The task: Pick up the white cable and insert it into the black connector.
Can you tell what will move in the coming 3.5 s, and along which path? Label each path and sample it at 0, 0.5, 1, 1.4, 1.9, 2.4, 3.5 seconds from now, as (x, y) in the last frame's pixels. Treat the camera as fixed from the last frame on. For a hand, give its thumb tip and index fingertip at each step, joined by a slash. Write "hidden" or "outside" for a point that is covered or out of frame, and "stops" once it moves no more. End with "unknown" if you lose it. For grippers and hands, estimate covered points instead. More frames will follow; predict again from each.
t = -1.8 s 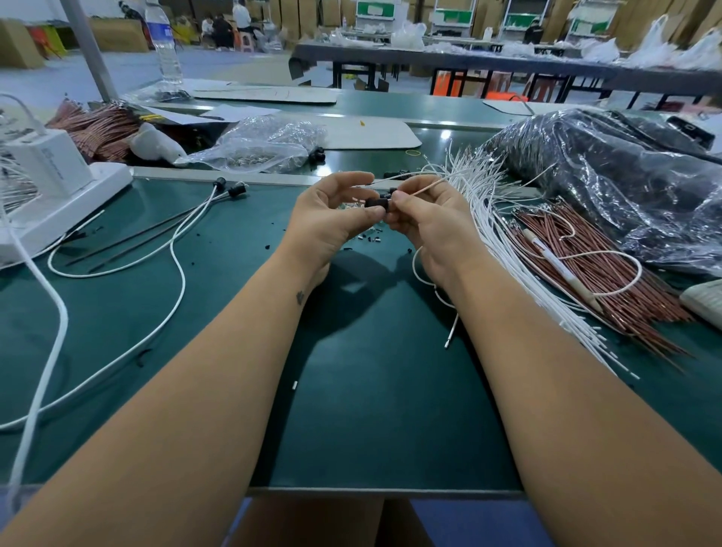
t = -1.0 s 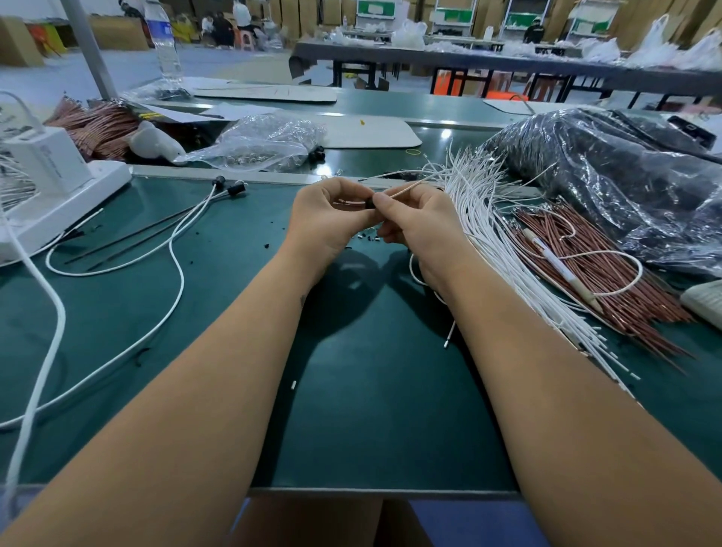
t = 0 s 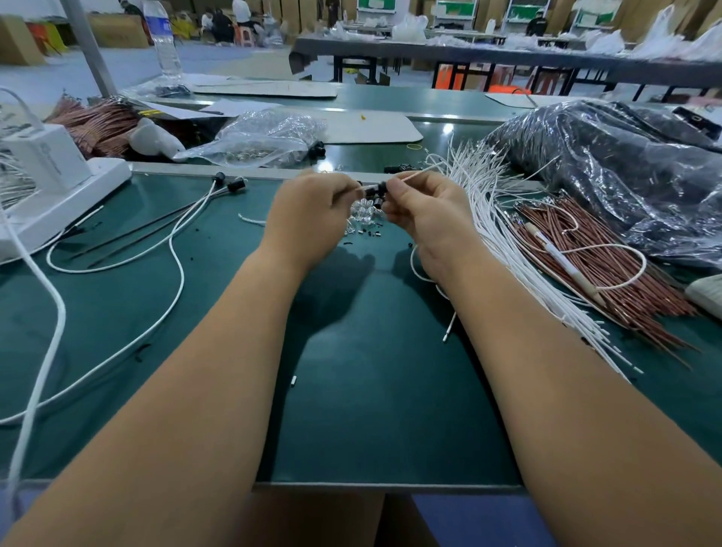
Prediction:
white cable: (361, 188) (268, 219) (258, 223) (254, 223) (249, 222) (243, 225) (241, 238)
left hand: (354, 188)/(358, 192) (360, 198)/(368, 187) (369, 199)/(373, 199) (363, 196)/(370, 195) (359, 191)/(360, 192) (361, 185)/(361, 186) (354, 192)/(355, 197)
right hand: (388, 186)/(393, 187) (382, 190)/(388, 191) (377, 197)/(386, 194) (411, 183)/(405, 173) (398, 180)/(399, 180) (396, 183)/(399, 197) (394, 190)/(392, 190)

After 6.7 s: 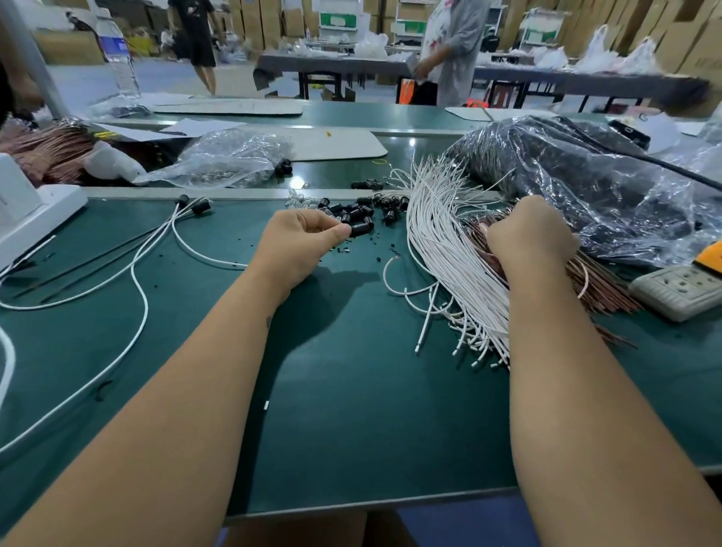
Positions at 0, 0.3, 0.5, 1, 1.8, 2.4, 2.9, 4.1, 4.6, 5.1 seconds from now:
black connector: (361, 229) (360, 229) (359, 226) (336, 193) (340, 206) (347, 210) (342, 208) (349, 215) (342, 204) (347, 209)
brown cable: hidden (498, 183) (528, 113) (419, 183) (442, 182) (446, 171) (426, 164) (431, 182) (435, 196) (413, 181)
left hand: (351, 225)/(349, 234) (351, 224)/(349, 233) (347, 222)/(346, 232) (322, 194)/(326, 202) (327, 205)/(328, 212) (334, 208)/(336, 215) (331, 202)/(332, 210) (343, 222)/(342, 223) (336, 213)/(334, 215) (336, 216)/(336, 218)

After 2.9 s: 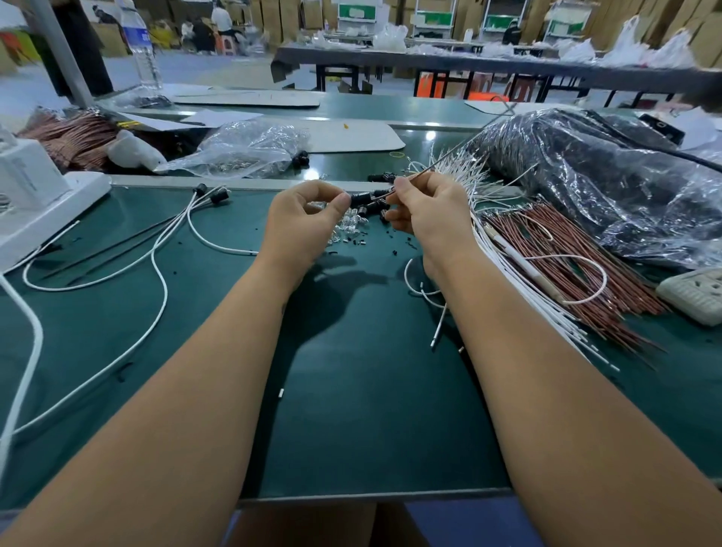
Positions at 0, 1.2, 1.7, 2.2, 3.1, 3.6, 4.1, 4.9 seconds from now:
black connector: (360, 200) (366, 207) (360, 195) (365, 201) (360, 206) (388, 187) (374, 198) (366, 205)
white cable: (226, 249) (227, 246) (225, 247) (225, 248) (228, 247) (230, 219) (227, 241) (220, 250)
brown cable: (448, 156) (452, 174) (456, 189) (433, 173) (425, 176) (400, 185) (361, 205) (333, 218)
left hand: (349, 193)/(350, 201) (361, 214)/(359, 215) (353, 204)/(352, 207) (354, 207)/(354, 209) (359, 205)/(358, 206) (332, 217)/(333, 219) (347, 218)/(356, 220) (353, 214)/(353, 221)
right hand: (399, 181)/(398, 190) (378, 198)/(378, 203) (399, 172)/(364, 187) (389, 181)/(387, 196) (361, 194)/(357, 201) (391, 183)/(394, 186) (372, 197)/(372, 196) (388, 187)/(392, 192)

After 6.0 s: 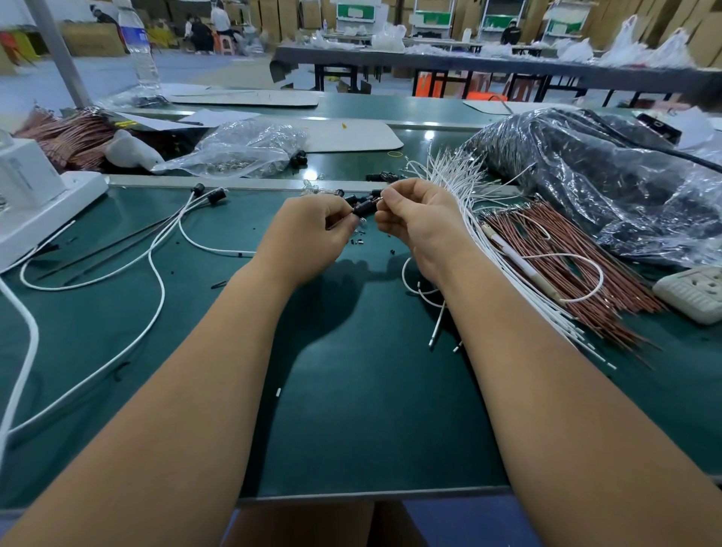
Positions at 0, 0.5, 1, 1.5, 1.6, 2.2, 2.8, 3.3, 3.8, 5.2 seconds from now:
black connector: (367, 208) (359, 199) (358, 202) (362, 209) (361, 205) (319, 189) (349, 205) (359, 211) (364, 220) (387, 180)
white cable: (220, 250) (222, 254) (221, 255) (219, 250) (218, 251) (208, 259) (212, 253) (215, 252) (216, 251) (229, 232)
brown cable: (329, 227) (226, 285) (225, 284) (210, 287) (208, 287) (198, 301) (208, 292) (211, 288) (213, 288) (338, 203)
small metal terminal: hidden hidden hidden hidden hidden (350, 237) (376, 194) (372, 206) (376, 215) hidden
left hand: (354, 217)/(355, 231) (347, 209)/(350, 227) (347, 207)/(349, 225) (348, 217)/(362, 219) (347, 213)/(358, 216) (312, 197)/(317, 211) (337, 213)/(343, 220) (347, 217)/(351, 223) (354, 228)/(353, 234) (335, 207)/(342, 220)
right hand: (384, 195)/(385, 196) (376, 197)/(371, 203) (360, 212)/(364, 214) (367, 196)/(373, 210) (372, 190)/(372, 207) (365, 237)/(347, 232) (381, 193)/(381, 200) (373, 196)/(379, 200) (373, 201)/(383, 208) (399, 174)/(400, 173)

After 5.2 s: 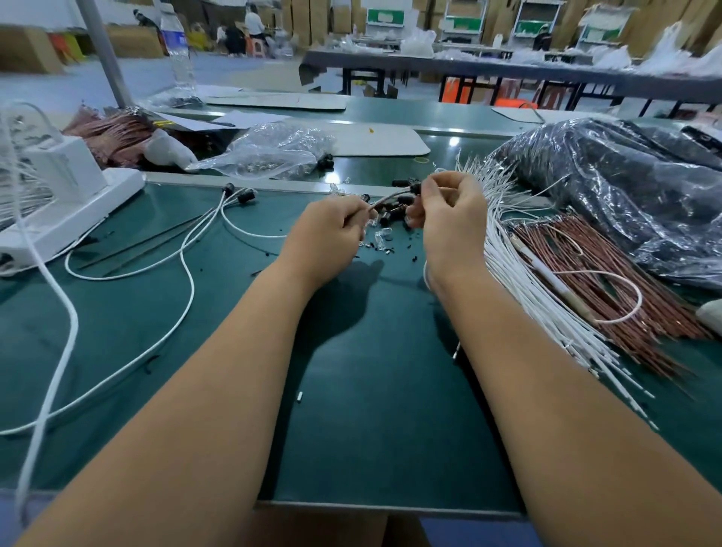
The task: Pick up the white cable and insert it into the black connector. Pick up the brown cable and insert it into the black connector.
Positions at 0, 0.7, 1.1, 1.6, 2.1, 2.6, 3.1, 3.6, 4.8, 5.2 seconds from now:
black connector: (416, 188) (319, 106) (279, 208) (241, 199) stops
white cable: (262, 236) (98, 63) (80, 258) (91, 284) (90, 277) stops
brown cable: (367, 210) (220, 79) (211, 223) (185, 217) (159, 230) stops
black connector: hidden hidden hidden hidden hidden hidden (363, 203) (376, 222) (365, 232) (364, 206)
left hand: (363, 213)/(368, 226) (188, 87)/(205, 99) (171, 235)/(195, 222) (146, 235)/(148, 238) (353, 210)/(368, 192) (368, 221)/(382, 193) (362, 210)/(368, 198) (378, 225)/(379, 215) (376, 229)/(377, 226) (366, 204)/(372, 197)
right hand: (429, 182)/(430, 181) (404, 208)/(421, 156) (404, 213)/(404, 184) (407, 212)/(398, 191) (382, 233)/(384, 210) (404, 213)/(388, 208) (438, 214)/(422, 206) (495, 231)/(490, 237) (480, 232)/(481, 231) (459, 211)/(457, 215)

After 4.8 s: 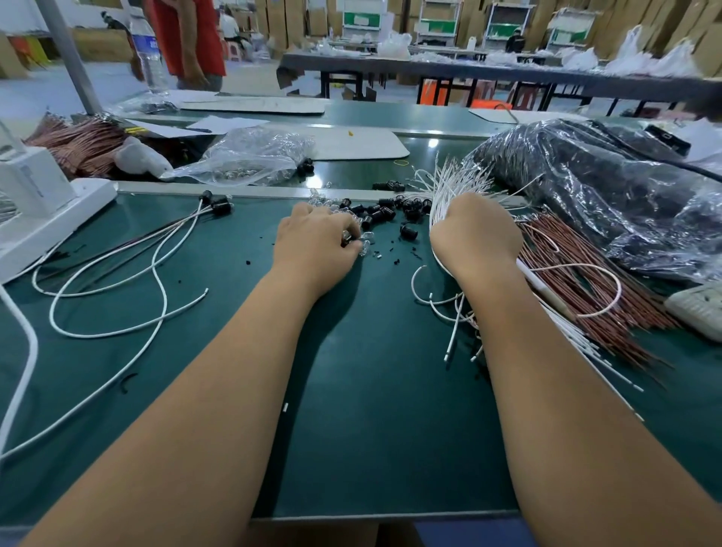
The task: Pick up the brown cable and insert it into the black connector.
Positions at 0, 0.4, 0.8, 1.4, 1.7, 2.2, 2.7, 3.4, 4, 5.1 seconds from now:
black connector: (346, 237) (344, 211) (352, 216) (348, 222) (346, 221) (345, 210) (381, 250) (337, 215) (297, 201) hidden
white cable: hidden (442, 255) (431, 192) (433, 289) (419, 274) (396, 289) (454, 286) (437, 296) (432, 166) (476, 158)
white cable: hidden (418, 223) (353, 231) (336, 283) (329, 290) (362, 232) (363, 233) (363, 233) (363, 233) (403, 267)
left hand: (357, 234)/(359, 230) (346, 209)/(352, 201) (349, 196)/(371, 218) (371, 224)/(388, 205) (371, 210)/(382, 227) (369, 196)/(388, 199) (413, 256)/(426, 244) (363, 206)/(362, 218) (308, 193)/(307, 169) (417, 216)/(414, 252)
right hand: (459, 233)/(460, 233) (438, 214)/(436, 218) (411, 192)/(408, 193) (382, 233)/(386, 235) (391, 202)/(381, 237) (407, 219)/(400, 171) (415, 197)/(416, 188) (400, 203)/(384, 194) (437, 164)/(418, 201) (452, 168)/(427, 199)

